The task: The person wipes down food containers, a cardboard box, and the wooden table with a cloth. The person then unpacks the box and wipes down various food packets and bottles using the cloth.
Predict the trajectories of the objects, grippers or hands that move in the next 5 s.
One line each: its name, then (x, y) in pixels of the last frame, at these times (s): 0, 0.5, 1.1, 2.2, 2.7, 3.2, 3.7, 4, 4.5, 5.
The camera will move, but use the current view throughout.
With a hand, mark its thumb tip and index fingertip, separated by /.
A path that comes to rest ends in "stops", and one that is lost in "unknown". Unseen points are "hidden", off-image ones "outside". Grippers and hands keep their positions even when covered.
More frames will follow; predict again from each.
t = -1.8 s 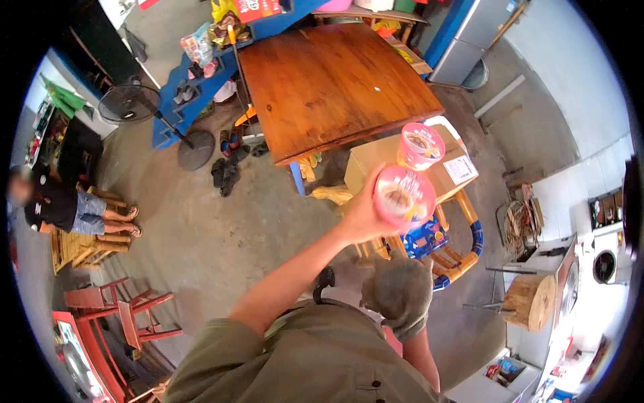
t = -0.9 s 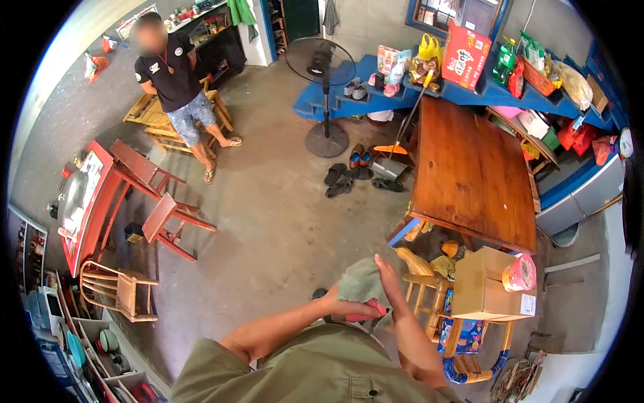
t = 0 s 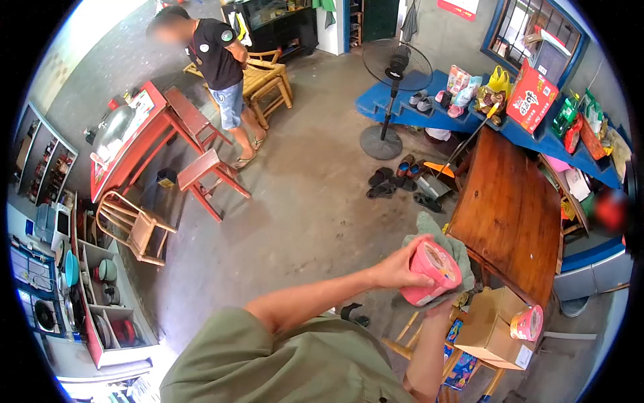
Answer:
pink instant food cup: (432, 272) (428, 271) (409, 280) (401, 250) (392, 243) (411, 245) (461, 192) (495, 184) (525, 189) (532, 180)
gray-green cloth: (448, 252) (449, 288) (427, 292) (429, 263) (416, 269) (438, 252) (454, 221) (493, 205) (538, 196) (524, 184)
left hand: (432, 282)/(432, 236) (420, 299)/(422, 242) (402, 298)/(418, 250) (395, 237)/(400, 242) (382, 255)/(398, 211) (402, 251)/(426, 222) (466, 190)/(465, 167) (495, 187)/(503, 164) (526, 192)/(535, 180) (531, 182)/(541, 176)
right hand: (461, 273)/(442, 254) (443, 282)/(444, 265) (429, 273)/(421, 265) (411, 261)/(435, 240) (400, 246)/(415, 225) (434, 234)/(428, 221) (451, 193)/(447, 185) (506, 192)/(499, 180) (548, 198)/(542, 193) (532, 188)/(531, 181)

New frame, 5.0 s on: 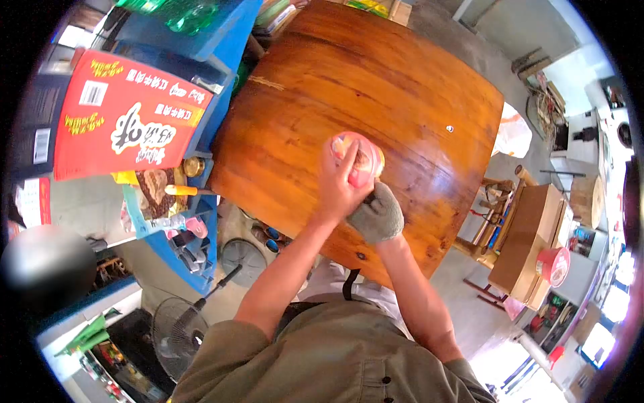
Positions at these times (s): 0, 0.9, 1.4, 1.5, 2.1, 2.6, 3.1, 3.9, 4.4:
pink instant food cup: (356, 159) (284, 88) stops
pink instant food cup: (552, 266) (552, 266) (555, 266) (556, 266) (511, 334) (457, 324) (488, 290) (491, 308) (472, 322)
gray-green cloth: (379, 214) (467, 286) (487, 352) (483, 359) (520, 358) (456, 288) (452, 314) (509, 315) (485, 305)
left hand: (369, 177)/(356, 141) (364, 108)/(342, 74) (543, 289)/(560, 251) (549, 294)/(563, 261) (501, 353)/(526, 323) (453, 341)/(473, 309) (481, 316)/(485, 269) (496, 329)/(492, 276) (467, 331)/(488, 286)
right hand: (382, 178)/(363, 169) (475, 288)/(471, 267) (483, 349)/(491, 335) (479, 353)/(488, 341) (511, 347)/(526, 337) (478, 278)/(461, 278) (487, 288)/(481, 269) (497, 315)/(506, 309) (474, 312)/(479, 295)

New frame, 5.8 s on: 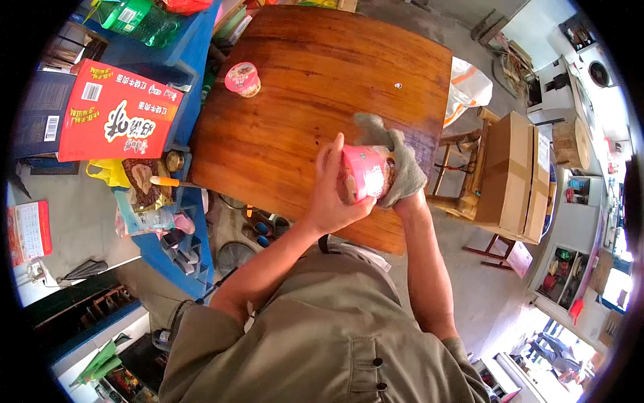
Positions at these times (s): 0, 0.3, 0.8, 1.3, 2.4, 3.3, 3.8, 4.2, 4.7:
pink instant food cup: (365, 173) (341, 165) (317, 146) (307, 123) (236, 68) stops
gray-green cloth: (401, 163) (378, 159) (349, 170) (322, 171) (452, 239) (525, 171) (538, 157) (518, 255) (502, 239)
brown taped cardboard box: (516, 176) (516, 176) (516, 176) (516, 176) (516, 176) (507, 193) (510, 183) (511, 180) (517, 178)
left hand: (370, 195)/(339, 136) (323, 165)/(313, 130) (294, 138)/(302, 123) (316, 138)/(293, 95) (309, 100)/(299, 81) (501, 220)/(496, 208) (503, 219)/(497, 205) (506, 218)/(500, 205) (504, 217)/(493, 202)
right hand: (399, 146)/(381, 136) (361, 143)/(361, 133) (356, 133)/(342, 125) (332, 131)/(310, 124) (454, 240)/(473, 230) (521, 158)/(524, 146) (549, 154)/(538, 154) (534, 242)/(530, 233) (516, 229)/(512, 212)

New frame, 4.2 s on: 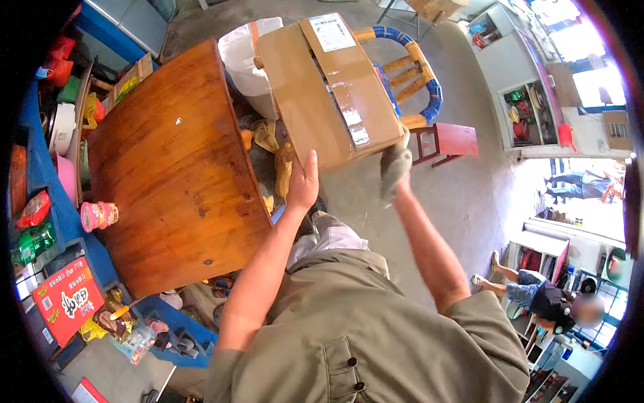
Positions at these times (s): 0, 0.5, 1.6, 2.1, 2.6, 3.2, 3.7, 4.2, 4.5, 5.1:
gray-green cloth: (395, 166) (338, 174) (296, 155) (268, 63) (323, 17) (359, 20) (399, 95) (296, 135) (228, 170) (139, 232)
brown taped cardboard box: (330, 93) (327, 88) (322, 81) (332, 92) (340, 92) (330, 88) (327, 89) (325, 92) (263, 124) (154, 271)
left hand: (313, 154)/(306, 142) (314, 153)/(301, 145) (327, 169)/(315, 184) (315, 162)/(293, 163) (315, 159)/(294, 149) (311, 151)/(302, 136) (313, 135)/(305, 131) (308, 124)/(276, 112) (251, 198)/(212, 181) (167, 309)/(165, 309)
right hand: (402, 136)/(397, 126) (346, 150)/(325, 136) (296, 159)/(307, 144) (255, 51)/(266, 48) (325, 26)/(331, 30) (349, 27)/(339, 40) (381, 96)/(368, 107) (352, 79)/(341, 90) (317, 92)/(306, 104) (133, 239)/(139, 245)

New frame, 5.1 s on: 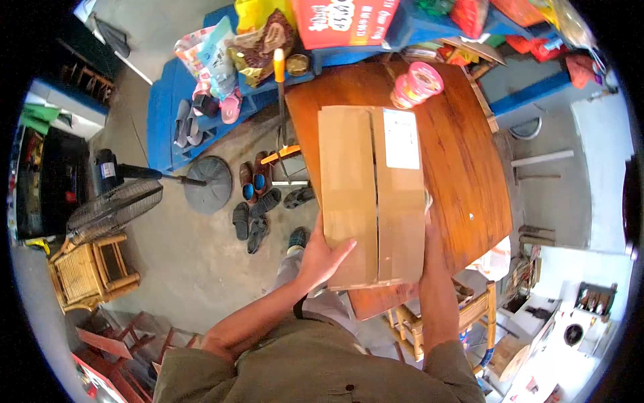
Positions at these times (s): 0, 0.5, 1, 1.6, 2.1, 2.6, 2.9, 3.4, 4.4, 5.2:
gray-green cloth: (428, 201) (383, 140) (385, 138) (431, 258) (451, 162) (411, 221) (420, 247) (522, 224) (474, 315) (459, 309)
brown taped cardboard box: (371, 195) (333, 125) (345, 120) (362, 139) stops
open navy box of food packets: hidden hidden hidden hidden hidden hidden hidden (514, 62) (415, 280) (416, 260)
left hand: (353, 242)/(329, 212) (329, 165)/(308, 150) (338, 154)/(313, 140) (304, 35)/(287, 12) unknown
right hand: (420, 184)/(406, 183) (378, 127)/(375, 130) (388, 148)/(394, 144) (457, 259)/(451, 243) (474, 153)/(455, 129) (441, 215)/(417, 194) (455, 250)/(442, 222) (484, 207)/(524, 178) (469, 306)/(474, 298) (456, 295)/(472, 290)

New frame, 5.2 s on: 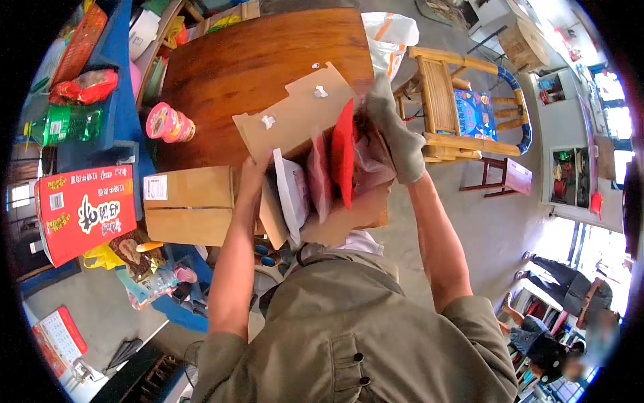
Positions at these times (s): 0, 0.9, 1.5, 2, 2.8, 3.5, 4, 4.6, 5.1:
gray-green cloth: (395, 129) (394, 155) (377, 115) (385, 157) (401, 140) (367, 214) (398, 193) (378, 182) (391, 204)
open navy box of food packets: (320, 166) (307, 167) (313, 178) (314, 167) (312, 159) (314, 147) (315, 155) (316, 156) (328, 160)
left hand: (269, 147)/(272, 147) (260, 156)/(256, 150) (274, 203)/(277, 196) (279, 204)/(282, 198) (290, 217)/(294, 209) (325, 226)/(330, 210) (345, 223)/(341, 215) (375, 198)/(360, 207) (366, 167)/(357, 185)
right hand: (374, 129)/(374, 106) (372, 153)/(383, 124) (382, 105)/(381, 108) (378, 172)/(383, 156) (396, 152)/(395, 144) (355, 230)/(359, 216) (384, 189)/(386, 180) (354, 188)/(354, 177) (387, 190)/(379, 181)

